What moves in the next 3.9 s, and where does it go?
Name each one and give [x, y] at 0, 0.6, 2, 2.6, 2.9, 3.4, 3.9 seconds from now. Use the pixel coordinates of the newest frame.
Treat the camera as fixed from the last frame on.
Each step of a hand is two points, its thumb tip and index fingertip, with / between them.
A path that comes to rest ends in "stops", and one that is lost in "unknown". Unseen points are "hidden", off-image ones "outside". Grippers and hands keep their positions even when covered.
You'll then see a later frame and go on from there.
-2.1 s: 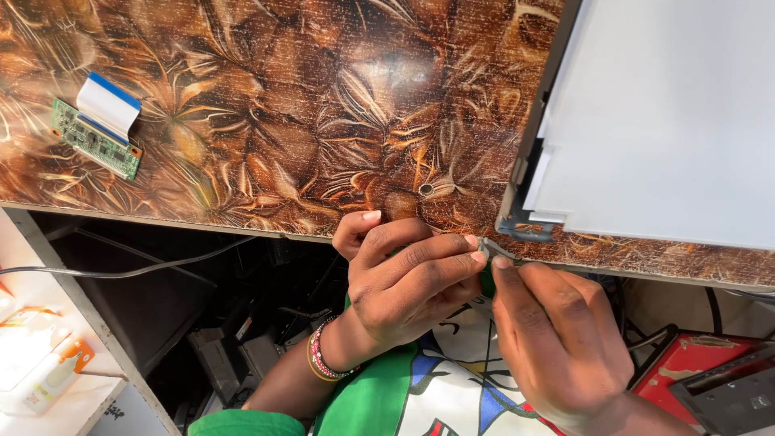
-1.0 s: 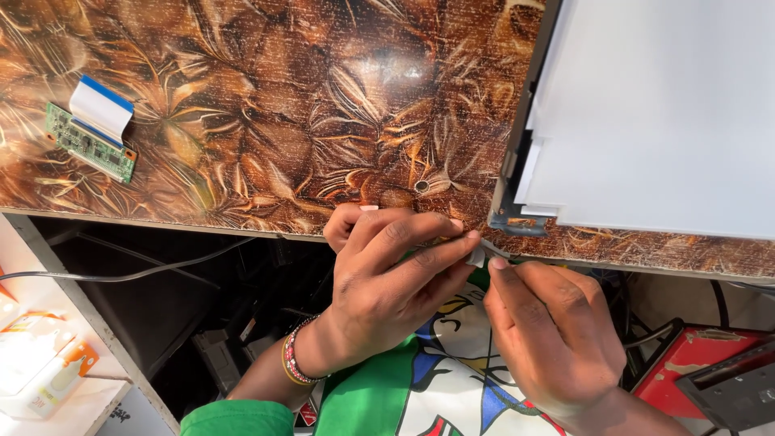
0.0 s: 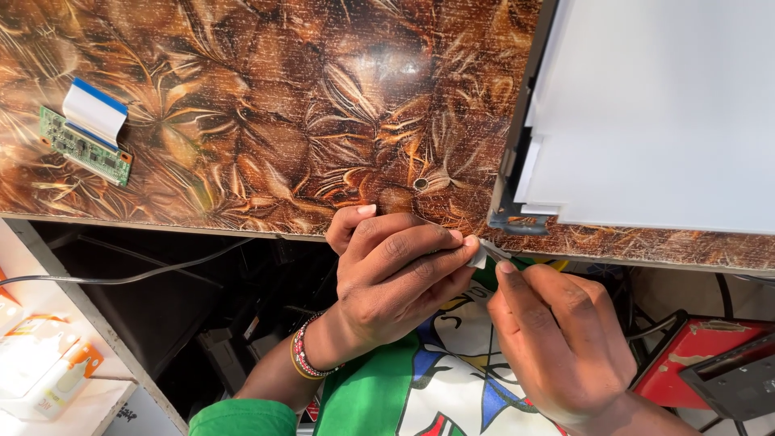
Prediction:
thin metal blade: [498, 254] [501, 257] [510, 261] [514, 264] stops
right hand: [517, 270]/[504, 260] [526, 273]/[510, 260] [542, 278]/[524, 266] stops

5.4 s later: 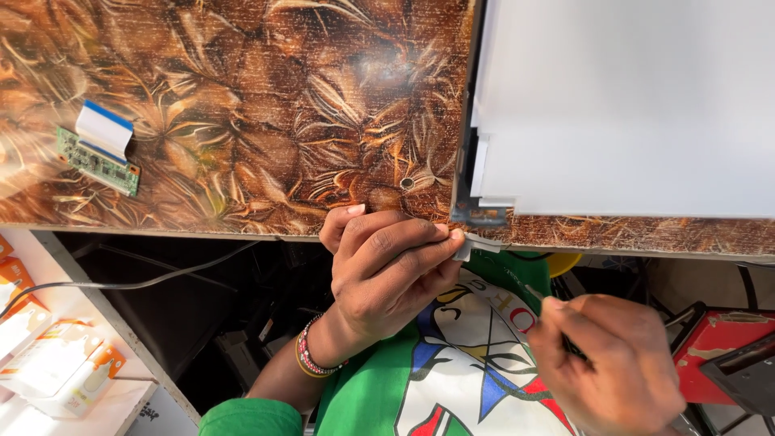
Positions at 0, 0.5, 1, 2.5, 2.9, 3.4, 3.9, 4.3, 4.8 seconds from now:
small grey-white strip: [472, 245] [544, 419] outside outside outside outside outside outside outside
thin metal blade: [535, 293] [547, 352] outside hidden hidden hidden hidden hidden hidden
left hand: [456, 237]/[462, 244] [500, 402]/[519, 406] outside outside outside outside outside outside outside
right hand: [555, 302]/[554, 296] [625, 386]/[571, 354] outside outside outside outside outside outside outside

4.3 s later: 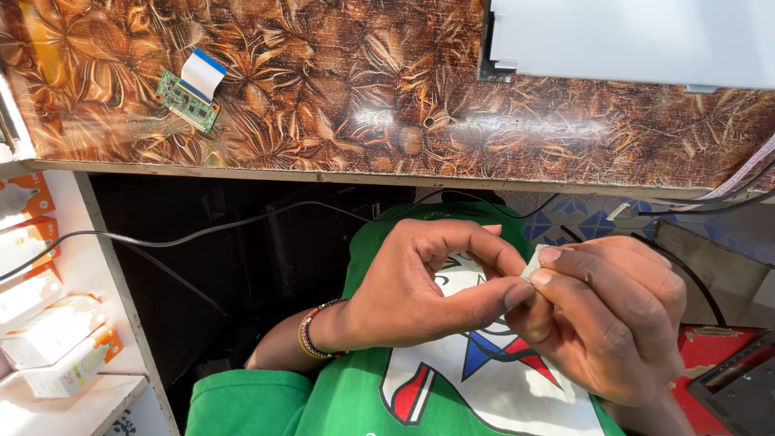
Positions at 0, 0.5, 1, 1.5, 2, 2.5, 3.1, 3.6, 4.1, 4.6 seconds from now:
small grey-white strip: [533, 264] [528, 263] [525, 266] [478, 188] [492, 159] [478, 154] stops
left hand: [524, 290]/[522, 287] [517, 284]/[513, 278] [503, 275]/[501, 271] [465, 194]/[469, 199] [489, 146]/[492, 136] [469, 150]/[470, 145] stops
right hand: [528, 288]/[544, 270] [532, 289]/[546, 269] [594, 306]/[611, 280] [576, 151]/[567, 160] [547, 180]/[557, 177] [498, 179]/[508, 171] [502, 180]/[510, 173] [500, 177]/[507, 168] stops

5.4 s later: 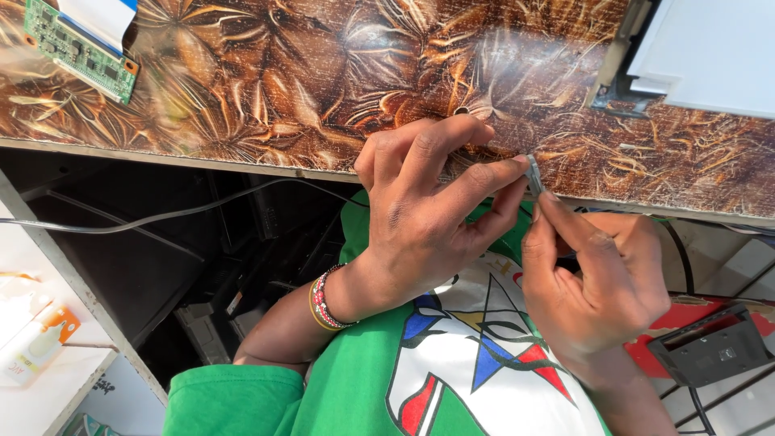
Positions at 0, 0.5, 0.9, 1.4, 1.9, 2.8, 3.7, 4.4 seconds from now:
thin metal blade: [538, 193] [536, 188] [538, 193] [542, 198] [545, 199] [538, 197] [542, 198] [548, 206]
left hand: [519, 165]/[520, 167] [519, 164]/[520, 166] [519, 164]/[521, 168] [519, 161]/[521, 164] [520, 166]/[520, 166] [524, 169]/[539, 172] [523, 164]/[535, 170] [522, 166]/[542, 165]
right hand: [553, 204]/[555, 197] [549, 195]/[554, 191] [544, 194]/[560, 182] [564, 186]/[557, 179] [563, 206]/[573, 193] [562, 200]/[560, 196] [554, 208]/[561, 202] [562, 211]/[574, 208]

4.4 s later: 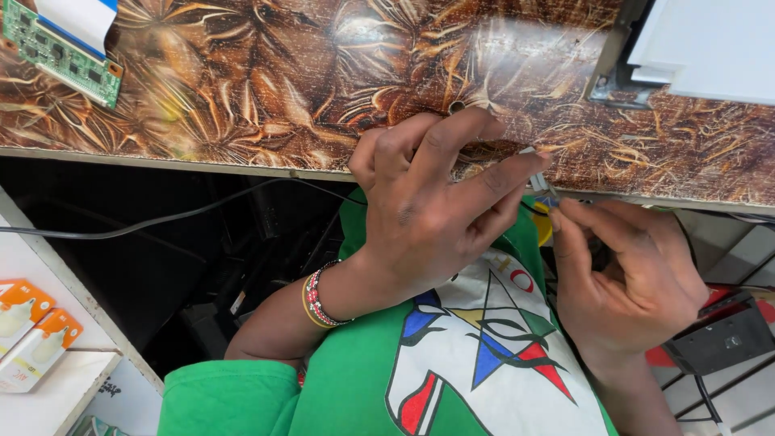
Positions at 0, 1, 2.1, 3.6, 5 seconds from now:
small grey-white strip: [535, 170] [536, 167] [529, 168] [519, 168] [529, 166]
thin metal blade: [549, 201] [543, 189] [534, 185] [542, 192] [550, 201]
right hand: [562, 206]/[575, 203] [554, 192]/[557, 194] [556, 184]/[549, 185] [554, 205]/[557, 202] [564, 219]/[570, 209]

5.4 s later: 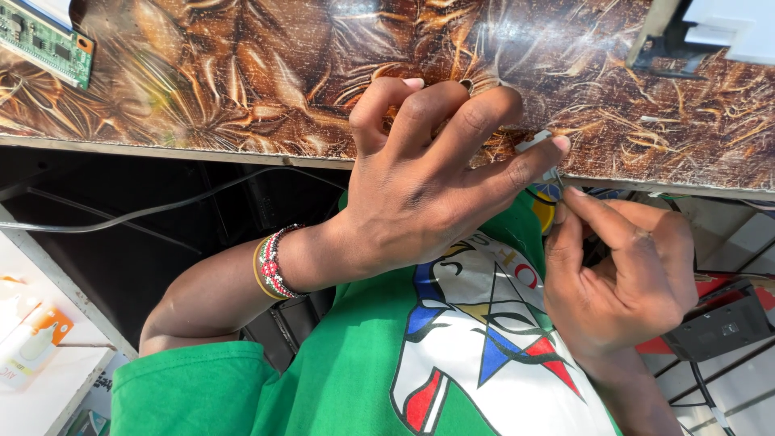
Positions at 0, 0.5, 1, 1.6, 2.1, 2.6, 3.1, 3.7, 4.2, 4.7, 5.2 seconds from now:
small grey-white strip: [542, 148] [543, 145] [544, 147] [542, 153] [545, 151] [545, 149] [542, 146] [540, 146] [547, 158] [560, 169] [571, 174]
thin metal blade: [559, 185] [555, 182] [553, 180] [554, 182] [554, 184] [555, 181] [550, 178] [546, 177] [584, 207] [576, 202] [563, 182]
left hand: [531, 152]/[558, 142] [531, 150]/[560, 141] [536, 152]/[561, 142] [526, 149]/[559, 143] [541, 153]/[560, 144] [543, 155]/[565, 140] [540, 153]/[561, 140] [538, 156]/[557, 142] [532, 160]/[565, 146] [548, 169]/[552, 145] [564, 191]/[568, 149]
right hand: [577, 198]/[584, 190] [574, 192]/[575, 184] [572, 180]/[571, 176] [572, 190]/[570, 189] [569, 199]/[573, 194] [568, 192]/[574, 191] [565, 185]/[570, 183] [566, 179]/[565, 176] [590, 223]/[607, 216] [581, 217]/[599, 204] [572, 197]/[584, 191]

